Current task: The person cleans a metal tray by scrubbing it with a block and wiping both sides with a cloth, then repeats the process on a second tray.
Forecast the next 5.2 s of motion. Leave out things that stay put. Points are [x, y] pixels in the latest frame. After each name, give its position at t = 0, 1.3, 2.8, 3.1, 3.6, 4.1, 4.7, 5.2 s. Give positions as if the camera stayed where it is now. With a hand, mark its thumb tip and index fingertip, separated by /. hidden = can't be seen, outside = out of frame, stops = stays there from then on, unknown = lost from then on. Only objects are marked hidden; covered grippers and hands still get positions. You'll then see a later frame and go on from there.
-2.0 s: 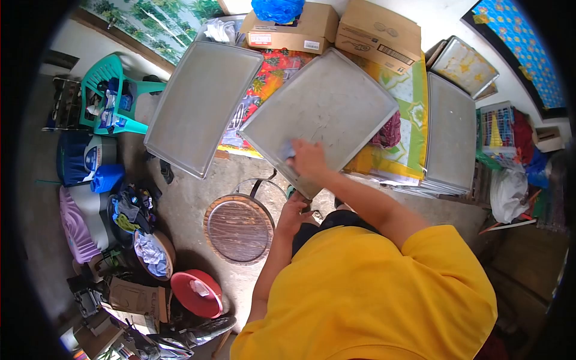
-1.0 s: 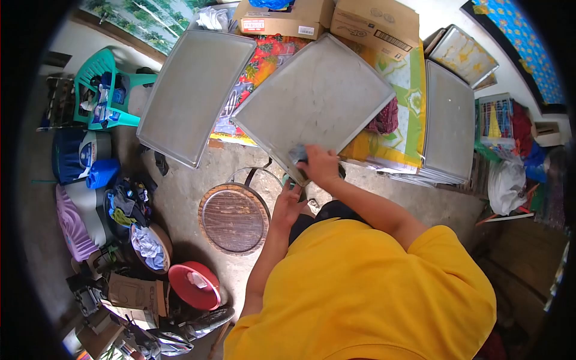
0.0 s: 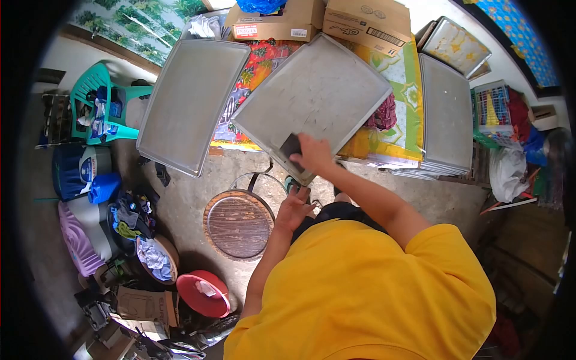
dark flat scraper block: [292, 150] [302, 159] [337, 125] [298, 140] [278, 146] [282, 136] [280, 147] [291, 148]
right hand: [291, 157]/[299, 136] [312, 157]/[313, 148] [346, 126]/[348, 120] [306, 140]/[307, 128] [282, 147]/[283, 130] [285, 143]/[284, 125] [282, 152]/[286, 134] [289, 152]/[292, 131]

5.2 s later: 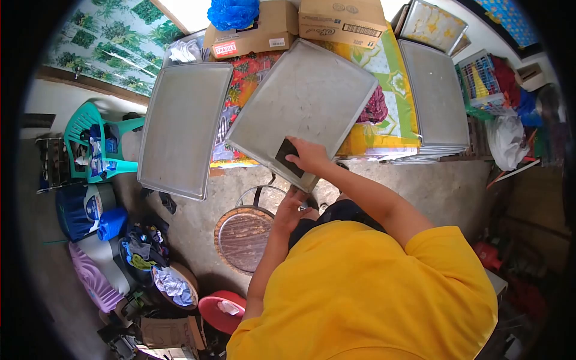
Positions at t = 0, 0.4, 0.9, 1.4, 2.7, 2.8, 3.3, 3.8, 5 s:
dark flat scraper block: [289, 157] [284, 168] [262, 173] [384, 87] [389, 74] stops
maroon cloth: [375, 107] [375, 107] [375, 107] [375, 107] [368, 74] [360, 72] [290, 163] [359, 88] [236, 178]
left hand: [300, 204]/[301, 183] [302, 208]/[303, 187] [302, 206]/[304, 187] [290, 185]/[294, 181] [308, 187]/[288, 180] [310, 188]/[289, 180] [309, 189]/[290, 183] [299, 183]/[274, 177] [299, 183]/[284, 178]
right hand: [287, 161]/[287, 140] [282, 169]/[282, 150] [274, 176]/[266, 168] [387, 88]/[400, 86] [383, 79]/[378, 66] [364, 83]/[369, 67] [306, 169]/[300, 147] [351, 96]/[364, 79] [238, 175]/[230, 168]

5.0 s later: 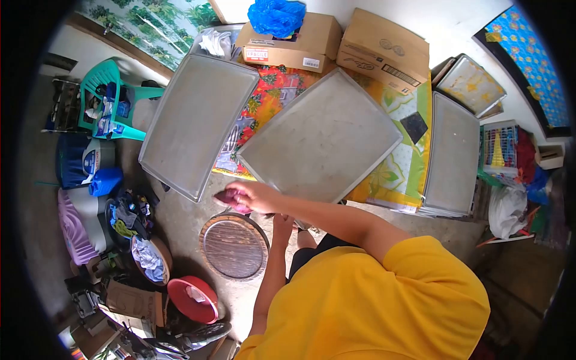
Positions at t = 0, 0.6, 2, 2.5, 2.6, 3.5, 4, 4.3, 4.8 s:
maroon cloth: [234, 198] [342, 101] [305, 114] [263, 162] [286, 135] [275, 171] [328, 215] [333, 212] [354, 188]
left hand: [294, 213]/[281, 202] [294, 215]/[270, 197] [292, 212]/[269, 196] [290, 216]/[274, 200] [289, 218]/[274, 202] [285, 221]/[280, 195] [280, 203]/[282, 194] [279, 200]/[283, 196] [281, 210]/[284, 206]
right hand: [237, 197]/[230, 187] [337, 102]/[340, 93] [287, 112]/[291, 106] [253, 164]/[253, 154] [277, 134]/[279, 125] [268, 185]/[261, 177] [307, 228]/[306, 226] [313, 230]/[314, 226] [352, 185]/[345, 177]

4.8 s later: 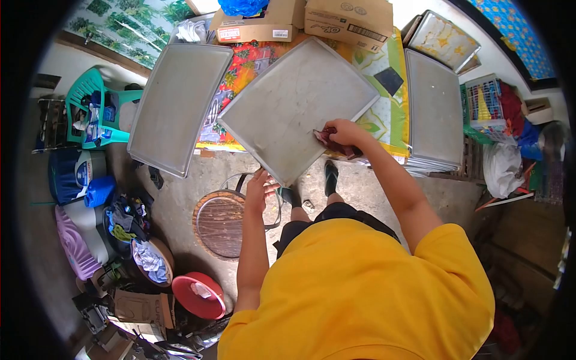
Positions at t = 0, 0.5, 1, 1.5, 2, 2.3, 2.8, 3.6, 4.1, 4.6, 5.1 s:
maroon cloth: [337, 142] [295, 192] [309, 143] [312, 132] [309, 118] [331, 106] [315, 97] [318, 96] [306, 72] [240, 124] [312, 174]
left hand: [265, 171]/[269, 168] [251, 166]/[257, 167] [282, 144]/[295, 139] [294, 140]/[292, 137] [300, 122]/[309, 121] [318, 123]/[311, 117] [254, 162]/[257, 163] [293, 152]/[295, 144] [281, 180]/[267, 167] [276, 185]/[264, 163] [273, 181]/[264, 165]
right hand: [332, 137]/[325, 131] [283, 188]/[276, 183] [313, 121]/[298, 126] [326, 111]/[313, 111] [320, 125]/[312, 107] [335, 107]/[331, 93] [321, 107]/[319, 95] [327, 93]/[326, 84] [297, 81]/[308, 65] [237, 136]/[232, 126] [298, 181]/[299, 181]

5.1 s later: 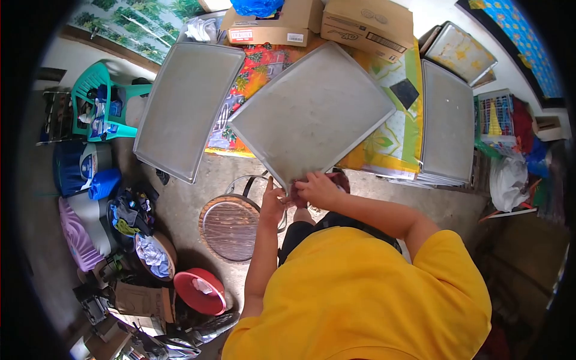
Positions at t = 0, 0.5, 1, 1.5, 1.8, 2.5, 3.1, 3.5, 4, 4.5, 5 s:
maroon cloth: [322, 187] [333, 176] [388, 134] [397, 114] [374, 84] [259, 114] [315, 181] [388, 132] [384, 114] [375, 90] [314, 141]
left hand: [283, 194]/[274, 175] [285, 187]/[278, 173] [287, 187]/[265, 172] [289, 187]/[266, 170] [288, 188]/[266, 171] [288, 187]/[266, 170] [274, 183]/[272, 169] [280, 186]/[265, 169] [280, 156]/[262, 149] [331, 159]/[316, 140] [274, 172]/[253, 157]
right hand: [308, 194]/[309, 194] [316, 177]/[319, 169] [376, 130]/[379, 125] [388, 108]/[389, 103] [368, 81]/[367, 76] [247, 121]/[249, 117] [302, 194]/[299, 190] [379, 137]/[376, 131] [384, 102]/[379, 90] [374, 79]/[375, 70] [313, 150]/[302, 145]

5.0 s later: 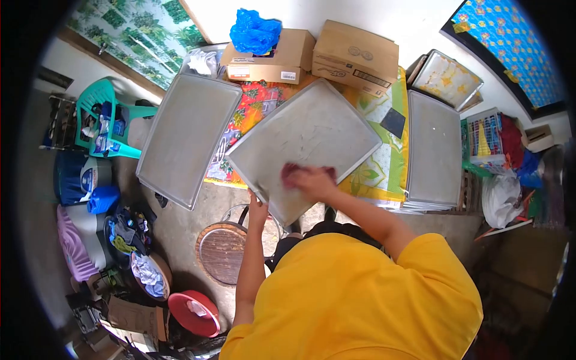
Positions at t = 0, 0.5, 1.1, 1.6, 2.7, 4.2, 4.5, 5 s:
gray rectangular metal tray: [303, 149] [299, 148] [301, 150] [303, 149] [305, 147] [308, 149] [312, 152] [338, 146]
maroon cloth: [303, 175] [333, 93] [264, 174] [370, 160] [271, 180] [338, 185] [362, 190] [413, 159]
left hand: [267, 203]/[248, 189] [266, 205]/[248, 190] [263, 207]/[252, 192] [265, 206]/[254, 189] [289, 220]/[269, 210] [295, 221]/[261, 208] [302, 217]/[305, 194] [302, 210]/[315, 188]
right hand: [302, 184]/[293, 179] [321, 97]/[320, 88] [255, 187]/[252, 181] [364, 168]/[358, 163] [259, 191]/[256, 185] [331, 193]/[328, 189] [355, 175]/[351, 167] [423, 146]/[421, 137]

